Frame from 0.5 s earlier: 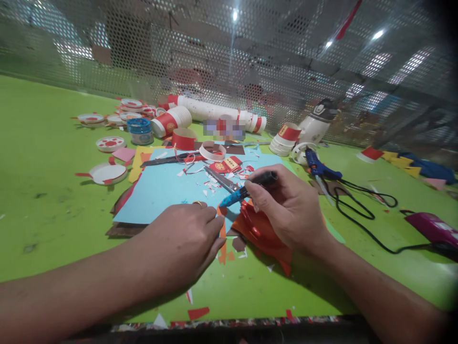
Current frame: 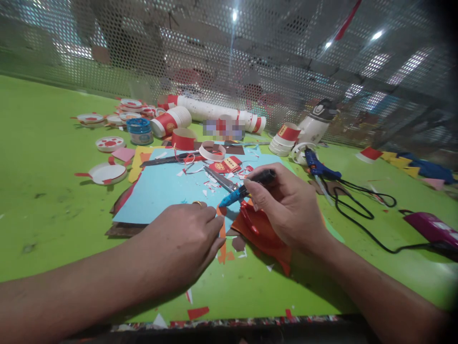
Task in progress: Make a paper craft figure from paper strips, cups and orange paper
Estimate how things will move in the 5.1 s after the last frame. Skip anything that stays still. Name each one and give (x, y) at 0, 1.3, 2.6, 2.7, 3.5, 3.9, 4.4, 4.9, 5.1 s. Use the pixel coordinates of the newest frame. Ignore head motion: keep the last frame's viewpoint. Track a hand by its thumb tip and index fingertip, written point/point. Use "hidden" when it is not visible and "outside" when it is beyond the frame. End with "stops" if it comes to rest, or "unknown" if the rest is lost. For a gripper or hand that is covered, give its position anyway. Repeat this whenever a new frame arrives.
black marker with blue paint on it: (247, 188) (278, 177) (258, 186) (258, 186) (248, 191) (246, 192) (246, 190) (250, 188) (294, 175)
right hand: (246, 184)/(247, 183) (288, 163)/(289, 170) (260, 181)/(261, 182) (261, 181)/(262, 182) (252, 187)/(251, 186) (249, 188)/(249, 187) (247, 187)/(248, 184) (256, 181)/(257, 182) (302, 160)/(304, 164)

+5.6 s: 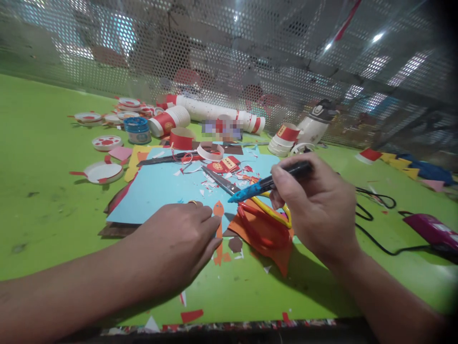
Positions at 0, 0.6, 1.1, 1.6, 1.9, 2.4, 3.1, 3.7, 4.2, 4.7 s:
black marker with blue paint on it: (268, 183) (248, 190) (245, 191) (242, 196) (243, 196) (274, 184) (253, 113) (150, 74) (132, 95) (137, 106)
left hand: (221, 238)/(212, 238) (220, 238)/(211, 239) (219, 236)/(210, 240) (220, 236)/(209, 240) (220, 235)/(209, 239) (221, 236)/(210, 240) (222, 236)/(211, 241) (216, 239)/(210, 238) (216, 236)/(209, 239) (212, 230)/(200, 229)
right hand: (274, 170)/(276, 177) (251, 185)/(252, 186) (249, 186)/(249, 186) (246, 196)/(245, 192) (250, 191)/(249, 189) (285, 173)/(285, 177) (262, 110)/(264, 116) (166, 59)/(168, 73) (145, 88)/(157, 107) (235, 191)/(230, 190)

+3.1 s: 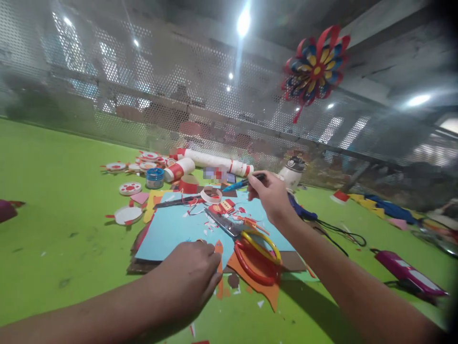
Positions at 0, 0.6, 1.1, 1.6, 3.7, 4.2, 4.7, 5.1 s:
black marker with blue paint on it: (244, 183) (183, 153) (166, 162) (168, 168) stops
orange paper strip with pointed tip: (220, 269) (220, 271) (219, 272) (221, 266) (241, 225) (233, 222) (232, 227) (233, 220)
left hand: (224, 269)/(215, 276) (220, 273)/(214, 274) (220, 270)/(213, 275) (216, 265)/(206, 266) (246, 221)/(238, 219) (242, 217)/(230, 217) stops
right hand: (250, 177)/(251, 179) (190, 141)/(191, 149) (172, 154)/(178, 166) (234, 231)/(230, 230) unknown

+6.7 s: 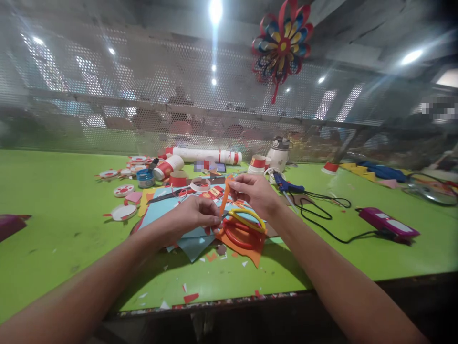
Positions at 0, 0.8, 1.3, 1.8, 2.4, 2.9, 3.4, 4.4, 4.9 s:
orange paper strip with pointed tip: (225, 196) (228, 198) (233, 190) (235, 189) stops
left hand: (222, 224)/(219, 225) (181, 180)/(183, 177) (165, 172)/(167, 172) (173, 184)/(174, 188) stops
right hand: (229, 184)/(232, 189) (232, 183)/(234, 186) (238, 179)/(241, 181) (239, 177)/(242, 180) (240, 177)/(244, 180) (241, 177)/(245, 181) (240, 178)/(242, 181) (243, 173)/(249, 178) (241, 176)/(246, 180)

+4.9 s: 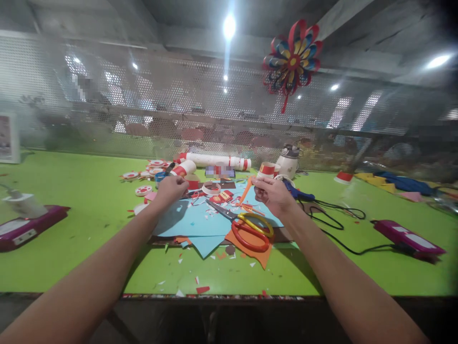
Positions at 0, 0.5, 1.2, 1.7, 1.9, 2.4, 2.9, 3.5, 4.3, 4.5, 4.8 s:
orange paper strip with pointed tip: (246, 191) (245, 192) (231, 202) (222, 208) (221, 206) (215, 196) (208, 190) (210, 190) (208, 191) (208, 189) (211, 192)
left hand: (186, 185)/(186, 192) (185, 179)/(184, 177) (215, 196)/(219, 198) (226, 207)/(232, 211) (227, 210)/(234, 214) (222, 200)/(226, 203) (211, 193)/(217, 194) (213, 197)/(217, 195) (215, 198)/(219, 196) (217, 198)/(220, 197) (222, 196)/(223, 201)
right hand: (251, 181)/(255, 185) (251, 180)/(256, 184) (237, 190)/(239, 193) (227, 196)/(228, 199) (227, 196)/(228, 200) (248, 191)/(247, 194) (252, 209)/(250, 209) (251, 206)/(251, 207) (257, 199)/(257, 207) (257, 195)/(254, 200) (237, 193)/(235, 193)

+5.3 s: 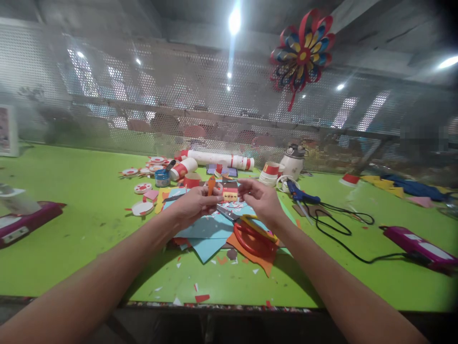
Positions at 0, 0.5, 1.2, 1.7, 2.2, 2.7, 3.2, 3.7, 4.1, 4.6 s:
orange paper strip with pointed tip: (211, 188) (208, 186) (197, 179) (180, 170) (182, 168) (189, 170) stops
scissors with red and yellow handles: (238, 220) (238, 220) (237, 221) (247, 213) (255, 210) stops
red and yellow paper cup piece: (230, 194) (229, 197) (220, 190) (206, 179) (208, 175) (216, 177) stops
left hand: (226, 199)/(221, 199) (228, 195)/(222, 200) (217, 186)/(210, 190) (202, 174)/(196, 178) (207, 172)/(199, 178) (214, 176)/(208, 183) stops
right hand: (242, 196)/(237, 182) (232, 198)/(234, 201) (258, 238)/(240, 221) (257, 228)/(244, 213) (254, 218)/(249, 215) (252, 215)/(246, 213) (251, 217)/(245, 215) stops

